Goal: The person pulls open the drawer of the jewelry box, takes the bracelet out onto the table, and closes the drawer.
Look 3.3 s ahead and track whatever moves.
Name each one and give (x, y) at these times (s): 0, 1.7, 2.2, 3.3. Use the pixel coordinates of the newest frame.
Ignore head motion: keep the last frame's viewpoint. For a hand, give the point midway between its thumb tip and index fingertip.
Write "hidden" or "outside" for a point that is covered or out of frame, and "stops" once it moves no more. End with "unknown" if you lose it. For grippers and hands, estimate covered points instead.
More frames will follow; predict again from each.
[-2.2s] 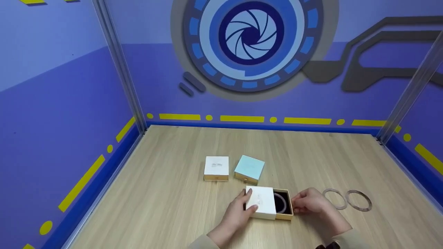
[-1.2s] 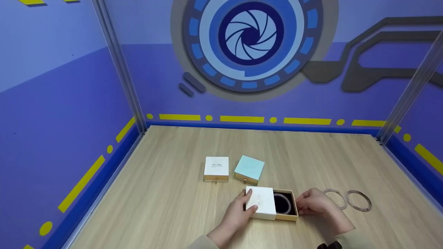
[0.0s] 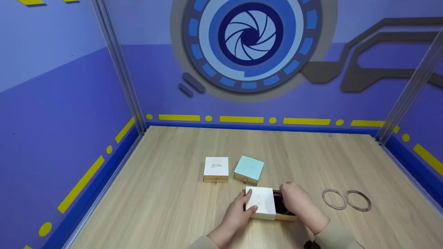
pale translucent bangle bracelet: (280, 203) (284, 202) (288, 200) (320, 197)
right hand: (286, 198) (289, 197) (295, 196) (327, 193)

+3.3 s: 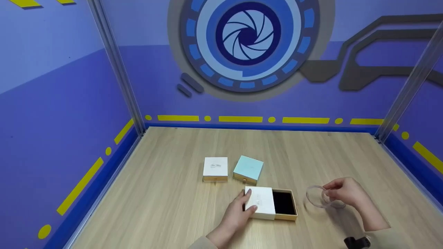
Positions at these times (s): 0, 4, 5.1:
pale translucent bangle bracelet: (319, 196) (381, 199) (381, 199)
right hand: (327, 192) (394, 205) (304, 201)

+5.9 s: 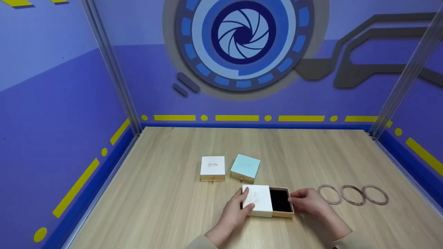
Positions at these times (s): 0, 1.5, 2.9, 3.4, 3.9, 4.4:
right hand: (290, 202) (272, 200) (269, 195) (274, 208) (272, 206) (277, 197)

